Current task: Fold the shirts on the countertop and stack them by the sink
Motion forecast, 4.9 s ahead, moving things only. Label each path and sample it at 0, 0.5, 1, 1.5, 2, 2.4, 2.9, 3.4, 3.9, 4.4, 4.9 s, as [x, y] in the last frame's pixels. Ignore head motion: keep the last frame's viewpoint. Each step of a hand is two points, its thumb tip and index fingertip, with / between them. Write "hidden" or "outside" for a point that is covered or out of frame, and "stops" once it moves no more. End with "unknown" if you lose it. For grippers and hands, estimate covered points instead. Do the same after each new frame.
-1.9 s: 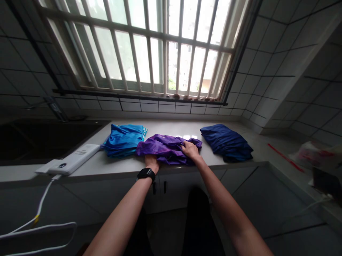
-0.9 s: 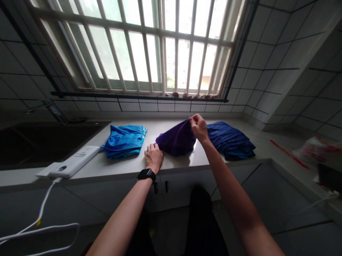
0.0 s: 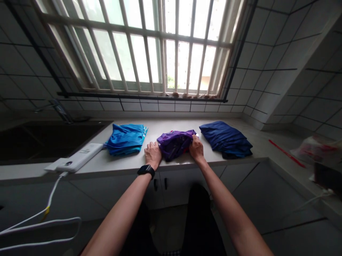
purple jersey shirt: [176, 144] [177, 145] [177, 144] [177, 145] [176, 144] [176, 144] [176, 144] [180, 139] [186, 144] [184, 158] [185, 165]
left hand: [156, 147]/[157, 146] [156, 147]/[159, 146] [156, 147]/[158, 147] [156, 147]/[158, 146] [156, 147]/[158, 146] [156, 147]/[158, 147] [156, 147]/[158, 147] [157, 148]/[158, 147] [159, 149]/[158, 148] [167, 151]/[165, 149] [173, 152]/[171, 152]
right hand: [193, 142]/[188, 139] [189, 140]/[185, 143] [188, 141]/[184, 144] [188, 142]/[185, 144] [188, 142]/[184, 144] [188, 142]/[185, 144] [188, 142]/[185, 143] [190, 121]/[188, 119] [194, 122]/[191, 122] [184, 156]/[184, 152] [179, 175]/[178, 173]

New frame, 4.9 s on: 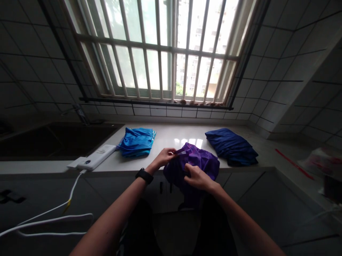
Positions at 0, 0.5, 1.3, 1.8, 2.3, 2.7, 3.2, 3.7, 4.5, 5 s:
purple jersey shirt: [191, 169] [175, 171] [184, 166] [170, 159] [185, 164] [182, 166] [183, 170] [191, 164] [164, 170] [176, 168]
left hand: [181, 156]/[178, 157] [186, 135]/[183, 135] unknown
right hand: [186, 179]/[185, 176] [181, 166]/[180, 155] [180, 127]/[172, 123] [178, 184]/[180, 182] [202, 137]/[201, 138] [187, 131]/[188, 140] [188, 134]/[188, 142] [202, 121]/[198, 128] [176, 175]/[169, 166] [195, 134]/[196, 136]

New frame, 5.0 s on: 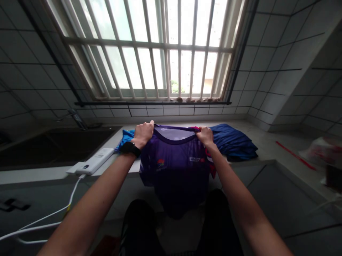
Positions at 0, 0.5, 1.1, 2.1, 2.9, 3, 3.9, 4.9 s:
right hand: [193, 132]/[194, 134] [193, 143]/[191, 141] [192, 142]/[191, 143] [208, 143]/[206, 141] [210, 150]/[211, 144] [217, 151]/[217, 146] [184, 147]/[185, 142] [185, 147]/[187, 143]

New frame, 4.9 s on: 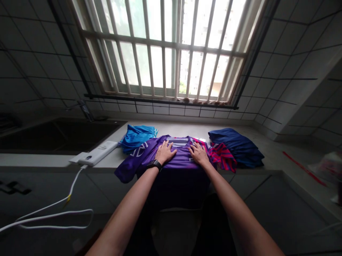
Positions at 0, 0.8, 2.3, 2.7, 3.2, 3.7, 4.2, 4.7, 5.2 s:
left hand: [175, 150]/[172, 144] [171, 152]/[169, 146] [171, 152]/[169, 146] [171, 152]/[169, 146] [171, 152]/[169, 146] [171, 152]/[169, 147] [171, 152]/[169, 147] [177, 155]/[173, 148] [156, 148]/[154, 145]
right hand: [188, 148]/[190, 144] [211, 148]/[215, 139] [202, 151]/[203, 150] [202, 145]/[203, 138] [199, 144]/[198, 146] [199, 148]/[203, 143] [195, 149]/[196, 144] stops

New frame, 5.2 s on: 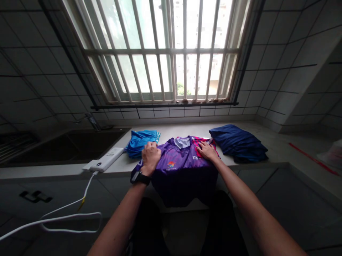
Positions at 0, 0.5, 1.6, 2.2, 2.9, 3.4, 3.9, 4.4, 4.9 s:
purple jersey shirt: [182, 167] [175, 165] [180, 165] [179, 165] [177, 165] [179, 164] [178, 164] [183, 160] [185, 161]
left hand: [159, 150]/[158, 147] [134, 139]/[135, 139] [165, 160]/[160, 157] [151, 134]/[148, 134] [155, 141]/[152, 142] [161, 151]/[160, 145] unknown
right hand: [197, 147]/[197, 143] [197, 146]/[197, 143] [197, 146]/[197, 143] [197, 146]/[197, 143] [197, 146]/[197, 143] [205, 142]/[203, 137] [200, 140]/[200, 139] [204, 145]/[205, 147] [211, 161]/[204, 159]

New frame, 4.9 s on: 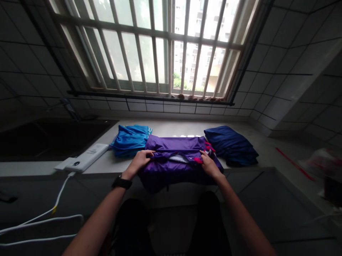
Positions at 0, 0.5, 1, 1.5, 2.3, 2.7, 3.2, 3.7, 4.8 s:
purple jersey shirt: [177, 162] [176, 158] [178, 158] [173, 158] [174, 158] [177, 154] stops
left hand: [153, 159]/[154, 159] [149, 154]/[146, 155] [154, 163]/[154, 157] [156, 168]/[155, 162] [146, 157]/[150, 157] [161, 166]/[160, 162] [148, 173]/[158, 167] [152, 142]/[149, 146] [167, 164]/[161, 157]
right hand: [203, 163]/[197, 161] [206, 154]/[203, 154] [211, 160]/[211, 156] unknown

